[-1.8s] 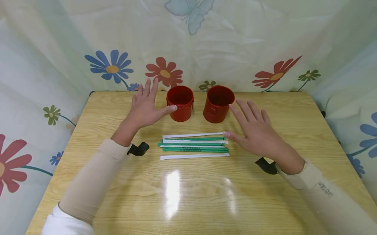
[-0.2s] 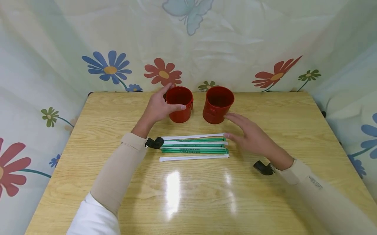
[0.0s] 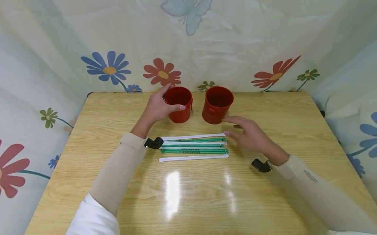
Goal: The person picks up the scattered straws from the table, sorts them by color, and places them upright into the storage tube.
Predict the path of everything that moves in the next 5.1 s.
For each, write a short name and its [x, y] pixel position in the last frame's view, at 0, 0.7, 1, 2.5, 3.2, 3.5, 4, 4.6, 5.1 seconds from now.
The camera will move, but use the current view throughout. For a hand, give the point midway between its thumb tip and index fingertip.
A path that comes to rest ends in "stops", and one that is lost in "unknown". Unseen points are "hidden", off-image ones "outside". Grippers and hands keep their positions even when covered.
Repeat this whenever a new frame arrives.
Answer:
white paper-wrapped straw: [193, 136] [193, 136] [192, 136] hidden [202, 102] [197, 88] [186, 64] [173, 53] [171, 58]
right hand: [232, 127] [226, 133] [225, 135] unknown

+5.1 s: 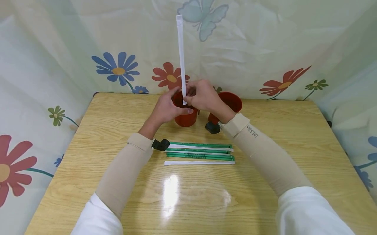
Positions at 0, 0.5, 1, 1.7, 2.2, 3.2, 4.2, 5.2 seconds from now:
white paper-wrapped straw: [182, 61] [182, 89] stops
white paper-wrapped straw: [200, 148] [200, 148] [200, 148] [200, 148] [200, 148] [200, 148] [199, 147] [209, 123]
right hand: [192, 98] [198, 101] [209, 120] [226, 139] [230, 142] [231, 146] [227, 149] [228, 142]

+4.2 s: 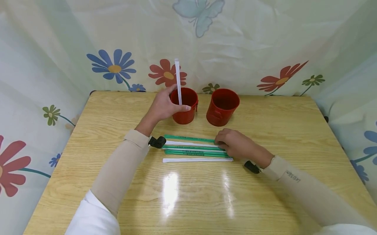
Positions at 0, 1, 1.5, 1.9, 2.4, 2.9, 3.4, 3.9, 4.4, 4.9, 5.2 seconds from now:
white paper-wrapped straw: [197, 144] [207, 120] [204, 90] [199, 75] [192, 58] [185, 67] [183, 86] stops
left hand: [193, 96] [193, 96] [194, 97] [195, 96] [195, 96] [196, 96] [196, 96] [195, 97] [189, 92] [197, 94] [203, 94]
right hand: [225, 146] [226, 139] [213, 122] unknown

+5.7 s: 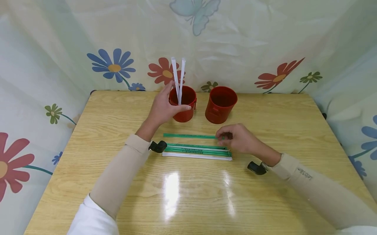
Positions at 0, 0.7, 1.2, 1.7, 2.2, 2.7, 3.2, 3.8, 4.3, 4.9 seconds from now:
white paper-wrapped straw: [196, 148] [196, 147] [196, 146] [195, 142] [197, 137] [207, 95] [200, 62] [192, 62] [190, 84] [190, 84]
right hand: [225, 142] [224, 150] [224, 149] [224, 148] [229, 145] [219, 122] [205, 96] [195, 91] [199, 97] [213, 149]

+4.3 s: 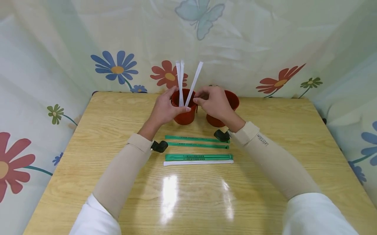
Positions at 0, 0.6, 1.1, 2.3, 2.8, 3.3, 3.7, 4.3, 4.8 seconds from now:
white paper-wrapped straw: [199, 163] [199, 163] [198, 162] [205, 127] [211, 82] [201, 63] [191, 70] [181, 86] [181, 86]
right hand: [202, 100] [215, 152] [220, 164] [223, 146] [214, 109] [202, 87] [196, 90] [209, 102] [228, 137]

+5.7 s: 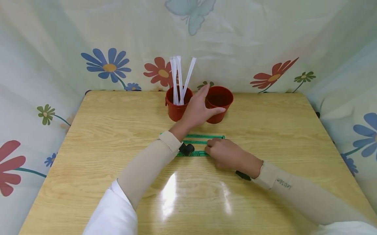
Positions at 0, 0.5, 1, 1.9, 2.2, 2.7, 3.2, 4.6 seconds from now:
green paper-wrapped straw: [194, 155] [194, 158] [202, 162] [244, 74] [239, 62] [223, 71] [215, 84] [215, 84]
green paper-wrapped straw: [194, 152] [194, 152] [194, 152] [194, 152] [194, 152] [194, 152] [194, 152] [205, 158]
right hand: [221, 156] [223, 159] [236, 159] [240, 101] [236, 92] [230, 94] unknown

